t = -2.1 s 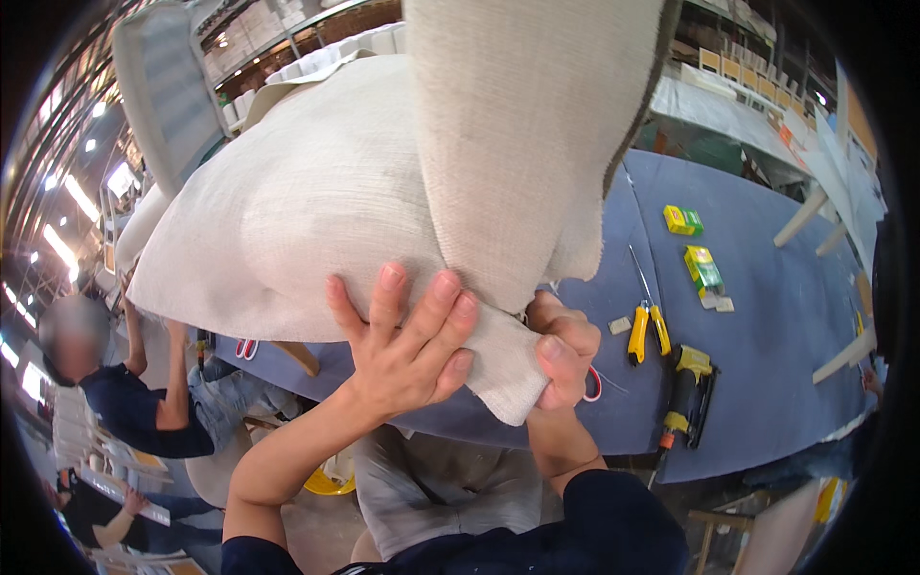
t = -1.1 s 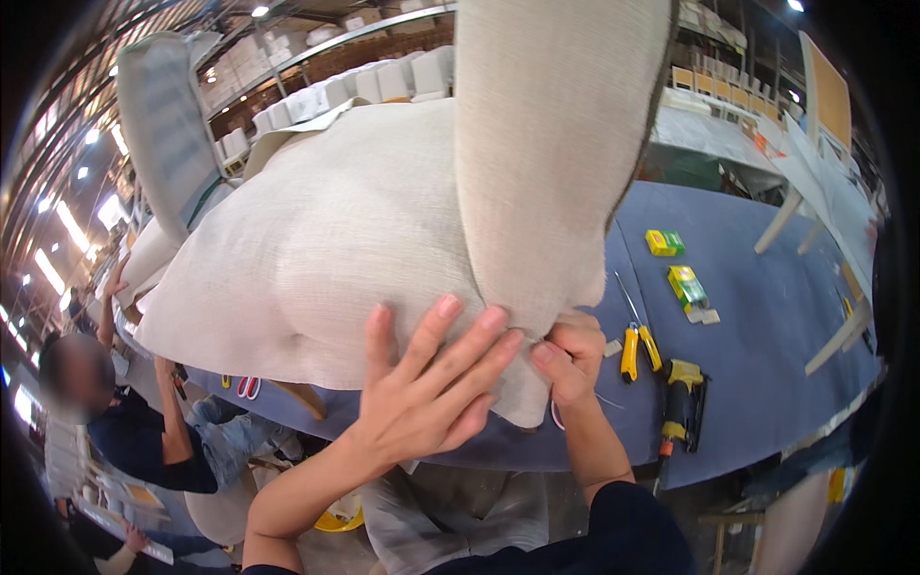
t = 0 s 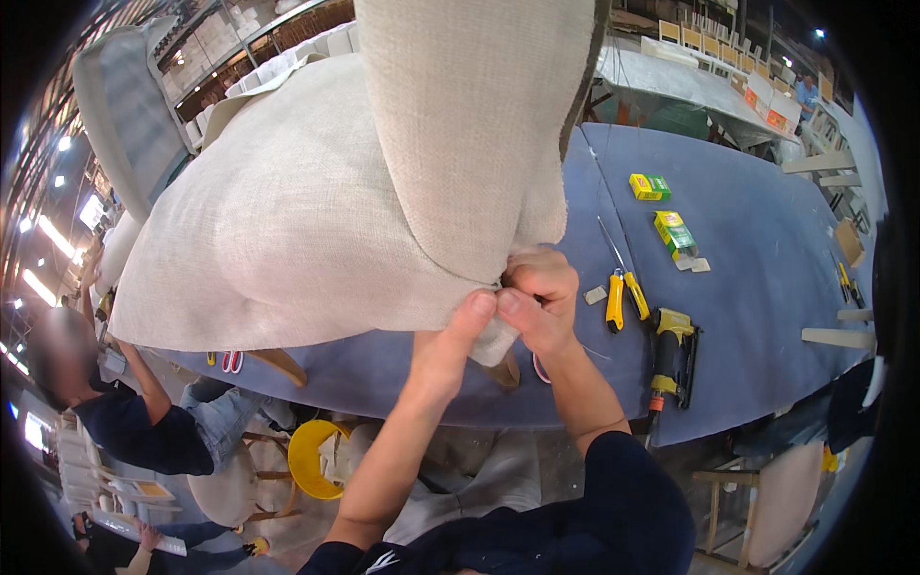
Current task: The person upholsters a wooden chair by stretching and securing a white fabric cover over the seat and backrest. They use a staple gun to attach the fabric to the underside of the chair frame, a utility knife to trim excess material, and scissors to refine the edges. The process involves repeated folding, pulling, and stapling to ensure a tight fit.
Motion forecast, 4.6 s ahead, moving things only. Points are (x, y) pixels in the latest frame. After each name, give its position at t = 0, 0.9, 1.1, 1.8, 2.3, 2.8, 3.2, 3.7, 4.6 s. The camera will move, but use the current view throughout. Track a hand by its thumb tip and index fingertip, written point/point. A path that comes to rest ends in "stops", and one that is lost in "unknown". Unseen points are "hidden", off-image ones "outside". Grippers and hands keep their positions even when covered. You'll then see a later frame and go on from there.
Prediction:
yellow and black staple gun: (671, 354) (666, 353) (675, 337) (521, 408) (557, 402) (535, 405) (535, 401) (539, 384) (697, 346)
white fabric seat cover: (280, 230) (286, 231) (279, 230) (286, 231) (312, 245) (294, 231) (299, 233) (311, 217) (275, 221)
left hand: (480, 295)/(474, 264) (523, 268)/(519, 244) (531, 275)/(526, 244) (530, 272)/(535, 260) (540, 288)/(551, 283) (537, 275)/(545, 271) (539, 291)/(555, 286) (500, 304)/(498, 285) (503, 317)/(480, 247)
right hand: (492, 299)/(527, 309) (635, 330)/(659, 312) (664, 356)/(690, 327) (486, 411)/(493, 420) (500, 419)/(514, 376) (481, 411)/(506, 355) (477, 417)/(496, 366) (493, 403)/(504, 398) (594, 383)/(601, 364)

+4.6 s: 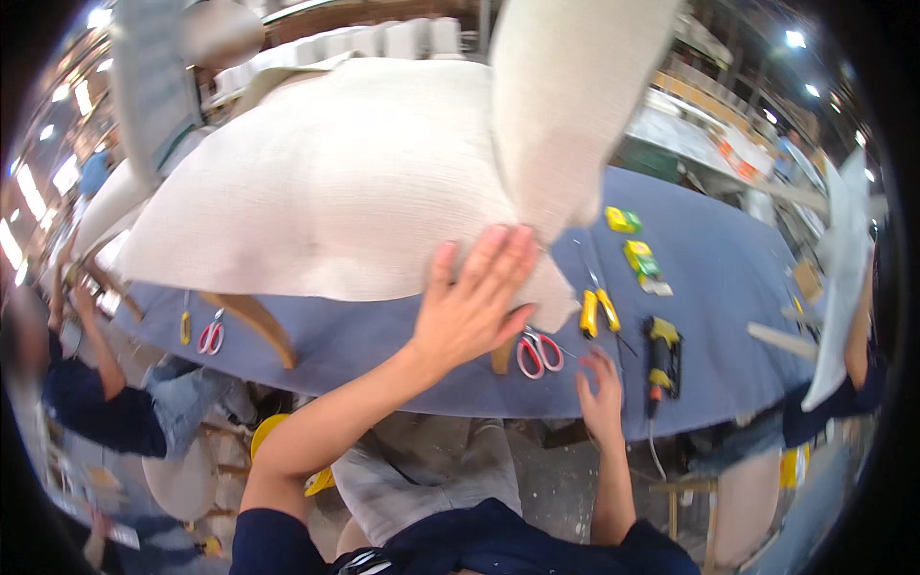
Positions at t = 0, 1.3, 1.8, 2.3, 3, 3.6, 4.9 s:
white fabric seat cover: (338, 187) (352, 156) stops
red and white scissors: (536, 348) hidden (586, 327) stops

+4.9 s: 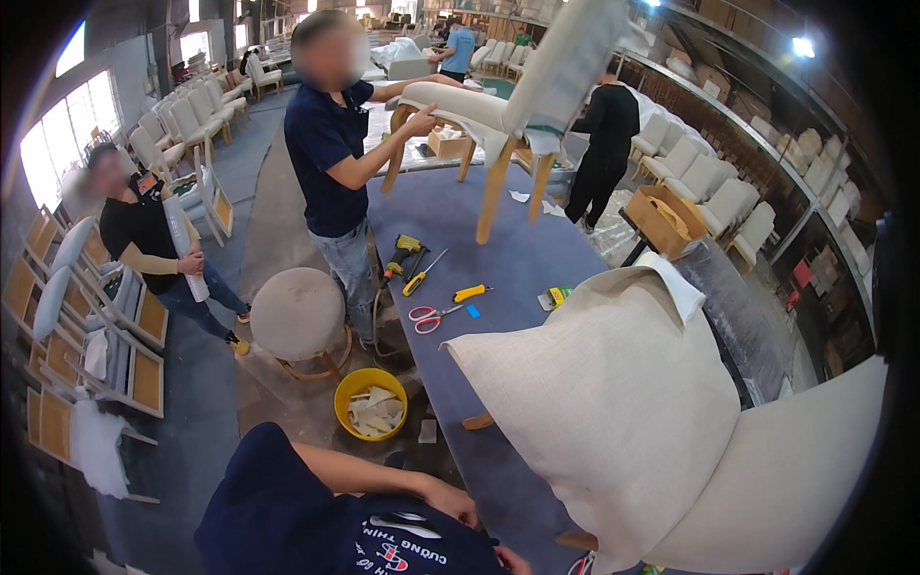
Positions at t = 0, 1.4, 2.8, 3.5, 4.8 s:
left hand: (463, 532)/(458, 531) (457, 543)/(457, 553) (391, 442)/(392, 448) (281, 463)/(281, 469) (273, 480)/(274, 485)
right hand: (486, 557)/(485, 549) (471, 547)/(473, 539) outside outside outside

